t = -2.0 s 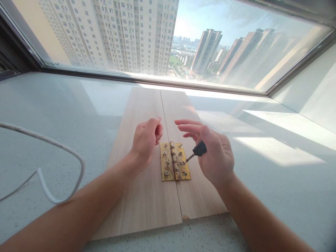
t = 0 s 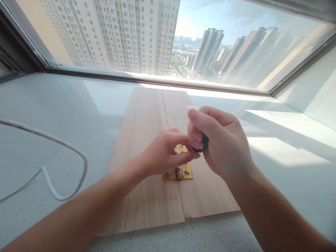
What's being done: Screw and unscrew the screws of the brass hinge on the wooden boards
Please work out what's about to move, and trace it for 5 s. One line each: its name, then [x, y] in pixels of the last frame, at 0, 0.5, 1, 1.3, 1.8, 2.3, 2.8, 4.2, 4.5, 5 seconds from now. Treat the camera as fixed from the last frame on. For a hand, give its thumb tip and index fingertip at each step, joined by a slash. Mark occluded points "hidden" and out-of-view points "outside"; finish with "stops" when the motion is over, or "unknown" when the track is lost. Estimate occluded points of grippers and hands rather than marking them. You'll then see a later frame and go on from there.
black and green handled screwdriver: [201, 146] [198, 144] hidden hidden hidden [218, 164] stops
left hand: [199, 155]/[198, 154] [197, 155]/[196, 158] [181, 151]/[182, 154] [178, 141]/[177, 144] [176, 140]/[176, 143] [177, 140]/[177, 143] [183, 151]/[185, 149] [184, 157]/[186, 159] [185, 159]/[187, 160] [187, 163]/[190, 161]
right hand: [194, 107]/[203, 135] [191, 109]/[201, 139] [187, 145]/[195, 153] [190, 167]/[194, 175] [189, 168]/[197, 170] [192, 160]/[198, 166] [190, 161]/[198, 166] [192, 161]/[200, 166] [191, 160]/[199, 165] [189, 161]/[199, 162]

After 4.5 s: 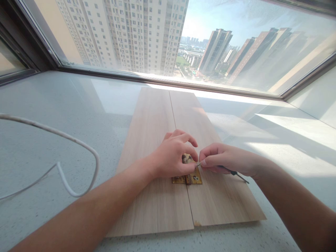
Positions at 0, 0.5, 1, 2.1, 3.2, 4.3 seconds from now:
black and green handled screwdriver: [232, 172] [232, 172] [232, 171] [216, 149] [215, 150] [213, 152]
left hand: [195, 164]/[197, 165] [197, 167]/[200, 166] [197, 165]/[199, 167] [199, 166]/[200, 165] [207, 163]/[206, 163] [207, 163]/[209, 162]
right hand: [201, 164]/[209, 170] [199, 165]/[209, 167] [201, 165]/[211, 166] [223, 110]/[230, 135] [205, 120]/[217, 141] [200, 125]/[219, 145]

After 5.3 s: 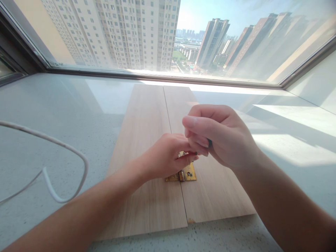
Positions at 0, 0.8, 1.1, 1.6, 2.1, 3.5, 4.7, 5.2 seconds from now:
right hand: [181, 118]/[203, 140] [183, 119]/[206, 140] [186, 116]/[204, 138] [183, 118]/[201, 140] [185, 117]/[205, 140] [186, 121]/[205, 144] [187, 122]/[206, 144] [185, 124]/[200, 145]

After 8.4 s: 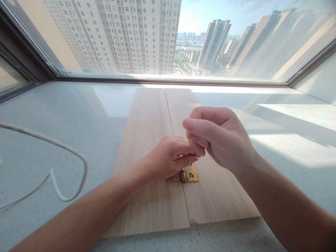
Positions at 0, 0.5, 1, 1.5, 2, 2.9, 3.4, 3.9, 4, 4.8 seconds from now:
black and green handled screwdriver: [203, 148] [203, 148] [200, 150] [201, 150] [201, 151] [204, 141] [203, 141] [204, 141] [203, 140] [204, 143]
left hand: [199, 157]/[201, 162] [201, 159]/[198, 163] [199, 159]/[201, 159] [198, 159]/[197, 162] [197, 157]/[198, 162] [198, 157]/[198, 164] [200, 160]/[196, 162] [200, 160]/[199, 163] [201, 160]/[199, 160] [199, 157]/[194, 166]
right hand: [182, 121]/[203, 141] [182, 121]/[199, 140] [181, 121]/[199, 141] [180, 120]/[196, 141] [182, 119]/[196, 142] [199, 149]/[188, 142] [201, 148]/[205, 147] [202, 152]/[203, 149] [199, 150]/[210, 149] [199, 153]/[201, 149]

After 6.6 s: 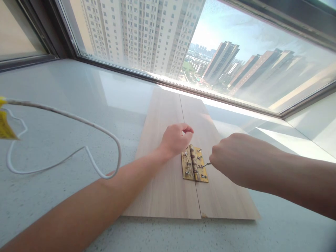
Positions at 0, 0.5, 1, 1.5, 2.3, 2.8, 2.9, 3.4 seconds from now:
left hand: [189, 133]/[194, 134] [193, 135]/[194, 136] [202, 160]/[205, 153] [206, 165]/[208, 160] [205, 165]/[209, 162] [208, 167]/[207, 168] [209, 168]/[208, 169] [210, 165]/[211, 166]

